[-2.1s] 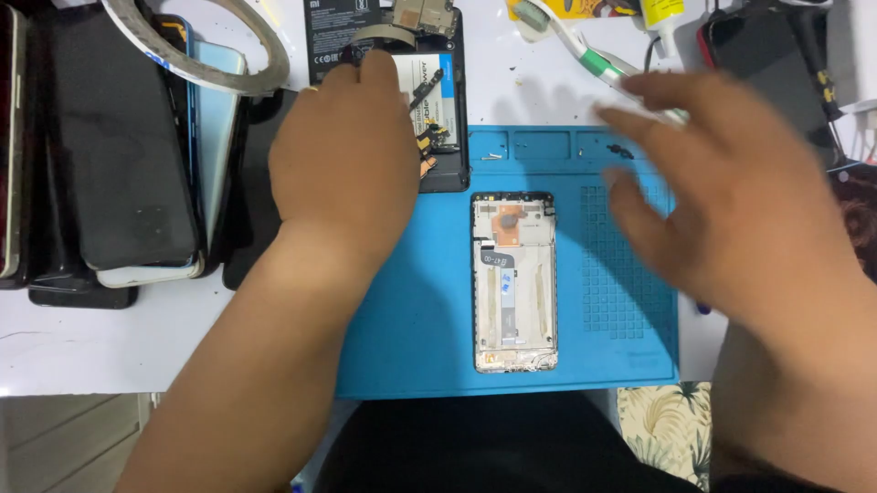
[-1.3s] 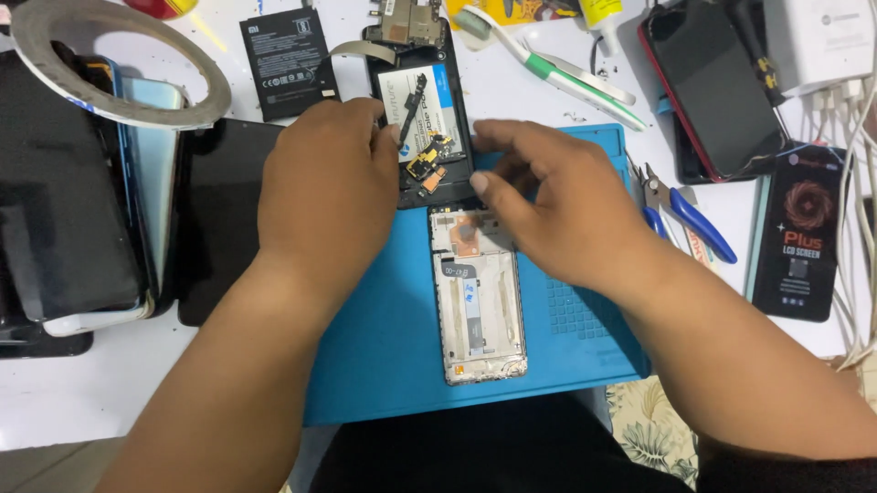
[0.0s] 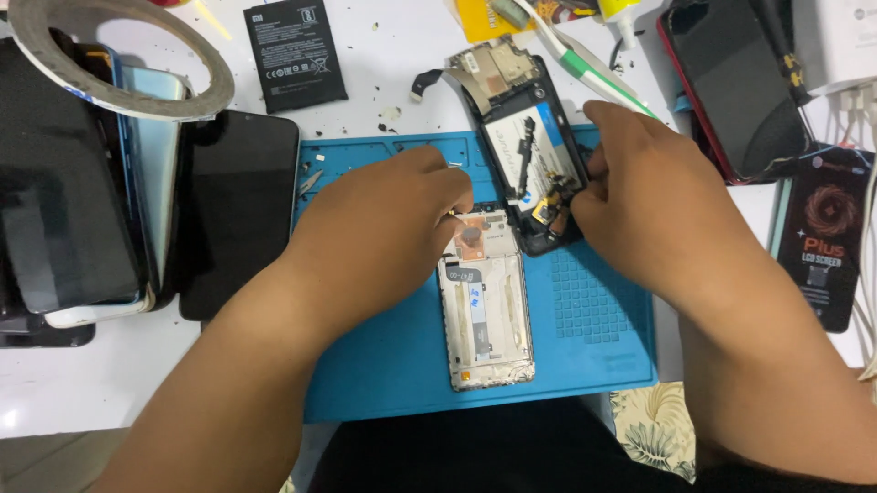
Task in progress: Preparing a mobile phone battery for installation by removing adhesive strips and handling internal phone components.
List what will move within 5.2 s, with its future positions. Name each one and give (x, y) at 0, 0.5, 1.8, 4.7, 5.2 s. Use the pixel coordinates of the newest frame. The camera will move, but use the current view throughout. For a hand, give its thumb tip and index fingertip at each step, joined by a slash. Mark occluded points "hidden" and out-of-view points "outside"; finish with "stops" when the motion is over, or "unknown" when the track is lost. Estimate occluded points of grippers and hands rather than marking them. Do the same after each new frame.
black phone back cover: (528, 157) (554, 185) stops
white and blue battery: (529, 153) (548, 185) stops
flex ribbon cable: (459, 79) (482, 100) stops
red-edged phone: (733, 89) (733, 89) (700, 86) hidden hidden
phone motherboard: (493, 71) (526, 94) stops
left hand: (446, 219)/(447, 227) (417, 214)/(444, 206) (486, 207)/(483, 196) unknown
right hand: (607, 195)/(590, 126) (589, 209)/(613, 96) (645, 124)/(707, 61) (625, 174)/(653, 52) (602, 154)/(659, 54)

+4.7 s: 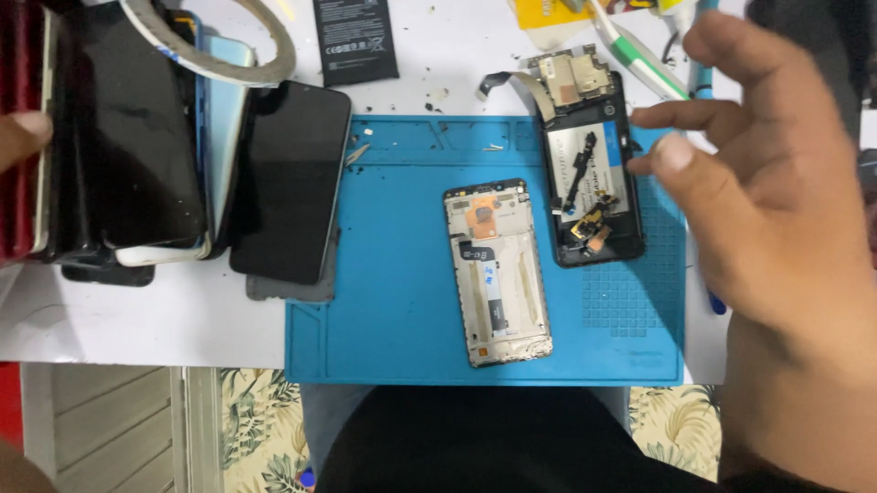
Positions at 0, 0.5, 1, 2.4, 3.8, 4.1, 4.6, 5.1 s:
black phone back cover: (592, 171) (592, 171) (578, 172) (590, 201) (601, 209) stops
white and blue battery: (586, 170) (586, 170) (581, 167) (581, 207) (598, 209) (598, 209) (593, 209) (615, 215)
flex ribbon cable: (525, 82) (525, 82) (525, 82) (558, 117) (502, 156) (503, 208) (501, 233) (500, 235)
phone motherboard: (571, 78) (571, 78) (570, 76) (571, 117) (587, 121) stops
right hand: (664, 149)/(704, 29) (643, 136)/(710, 36) (544, 191)/(608, 85) (577, 144)/(582, 119) (666, 87)/(684, 78) (594, 158)/(611, 85) (619, 222)/(602, 152) (626, 256)/(634, 161)

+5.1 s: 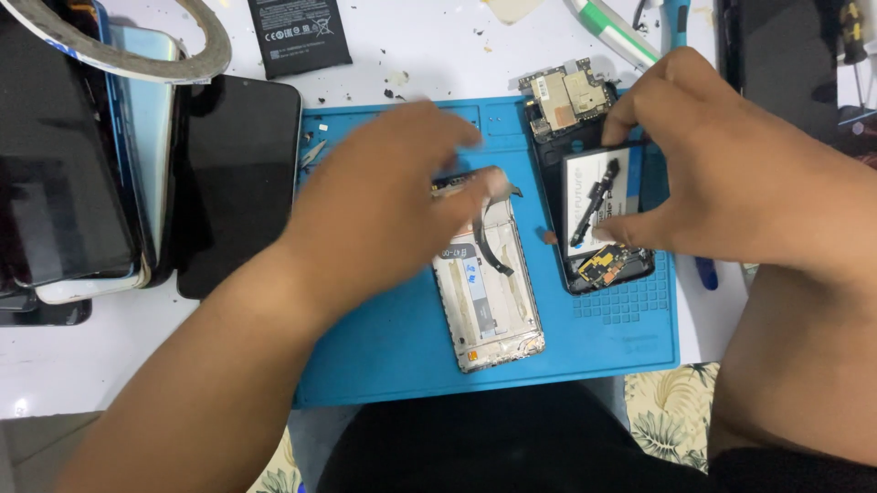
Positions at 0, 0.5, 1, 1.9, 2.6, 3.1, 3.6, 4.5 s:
white and blue battery: (604, 199) (660, 132) (490, 51) (432, 37) stops
black battery with adhesive strip: (299, 30) (300, 33) (289, 32) (295, 26) (546, 105) (551, 101) (540, 105) (540, 101)
left hand: (494, 183)/(476, 139) (395, 82)/(355, 24) (341, 66)/(324, 6) (174, 36)/(243, 56) (520, 153)/(500, 57) (488, 163)/(520, 49) (505, 149)/(510, 53) (495, 141)/(527, 86)
right hand: (616, 240)/(617, 138) (675, 115)/(703, 62) (545, 130)/(519, 56) (670, 43)/(518, 47) (550, 132)/(566, 72) (557, 129)/(573, 54) (546, 131)/(560, 42) (553, 129)/outside

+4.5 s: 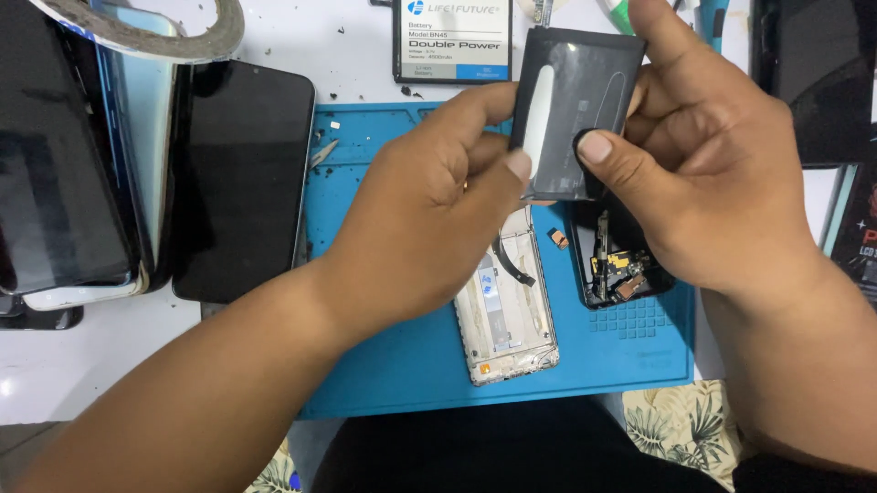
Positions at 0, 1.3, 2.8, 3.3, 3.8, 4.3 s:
black battery with adhesive strip: (575, 115) (511, 93) (517, 174) (517, 164) (500, 129) (487, 126)
metal tweezers: hidden hidden hidden hidden outside (735, 24)
green and white toothbrush: (617, 14) (617, 14) (617, 14) (623, 32) stops
left hand: (525, 156)/(559, 96) (485, 131)/(486, 92) (514, 162)/(523, 143) (517, 164)/(526, 130) (495, 135)/(510, 96) (488, 135)/(492, 73)
right hand: (582, 141)/outside (760, 53)/(761, 43) (655, 41)/(659, 28) (642, 60)/(663, 16) (772, 29)/outside (749, 40)/(727, 23)

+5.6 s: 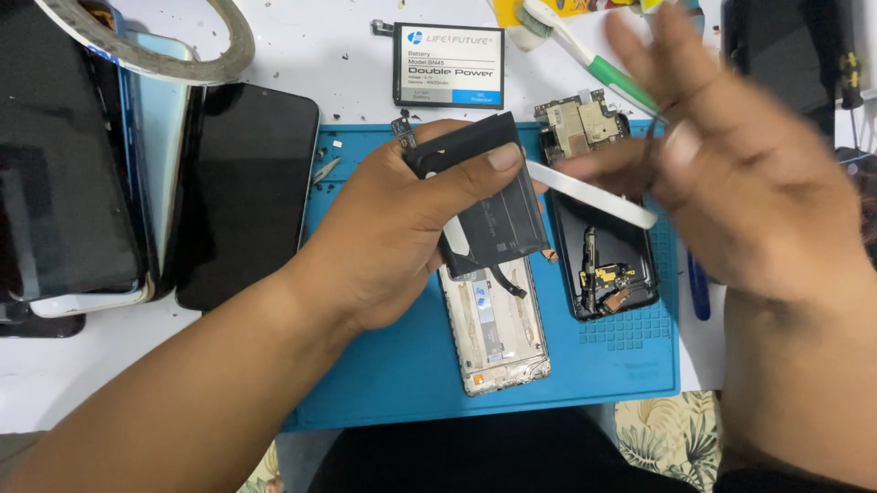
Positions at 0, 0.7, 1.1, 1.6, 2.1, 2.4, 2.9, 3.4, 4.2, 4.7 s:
black battery with adhesive strip: (482, 192) (482, 197) (487, 182) (473, 144) (477, 148) (473, 152) (472, 148) (485, 167) (488, 175) (513, 173)
metal tweezers: (589, 194) (587, 197) (586, 147) (551, 212) (536, 218) (529, 218) (545, 208) (529, 227) (526, 222) (554, 216)
left hand: (506, 156)/(509, 150) (513, 167)/(512, 151) (468, 132)/(507, 117) (442, 120)/(468, 65) (462, 145)/(475, 69) (456, 142)/(472, 72) (450, 132)/(469, 70) (474, 146)/(496, 90) (502, 216)/(506, 92) (511, 236)/(500, 73)
right hand: (669, 151)/(672, 16) (676, 81)/(691, 34) (610, 163)/(593, 138) (586, 222)/(571, 205) (581, 240)/(556, 220) (586, 231)/(546, 212) (598, 223)/(545, 194) (556, 249)/(534, 223) (585, 196)/(546, 204) (562, 235)/(575, 210)

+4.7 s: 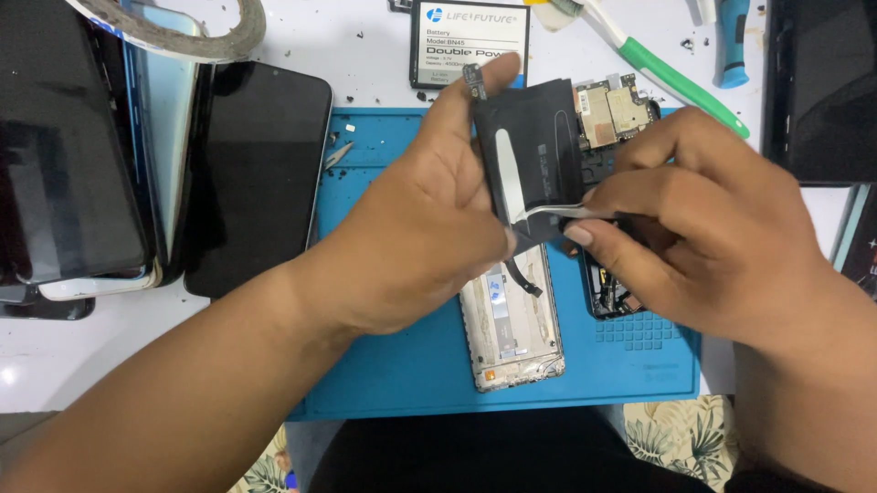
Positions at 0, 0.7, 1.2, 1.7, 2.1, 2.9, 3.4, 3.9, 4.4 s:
black battery with adhesive strip: (530, 164) (547, 173) (542, 171) (538, 167) (540, 168) (545, 176) stops
metal tweezers: (573, 211) (566, 217) (573, 217) (556, 209) (573, 213) (558, 206) (555, 214) (575, 218) (572, 223)
left hand: (526, 232)/(520, 55) (521, 237)/(558, 82) (530, 230)/(567, 88) (527, 224)/(561, 78) (524, 239)/(557, 80) (532, 241)/(554, 83) (531, 240)/(554, 85) (532, 241)/(558, 90) (534, 243)/(552, 84)
right hand: (580, 231)/(596, 204) (579, 237)/(593, 210) (566, 237)/(593, 223) (586, 230)/(565, 194) (562, 237)/(562, 195) (586, 209)/(568, 198) (586, 228)/(563, 203) (558, 249)/(558, 199) (563, 248)/(574, 222)

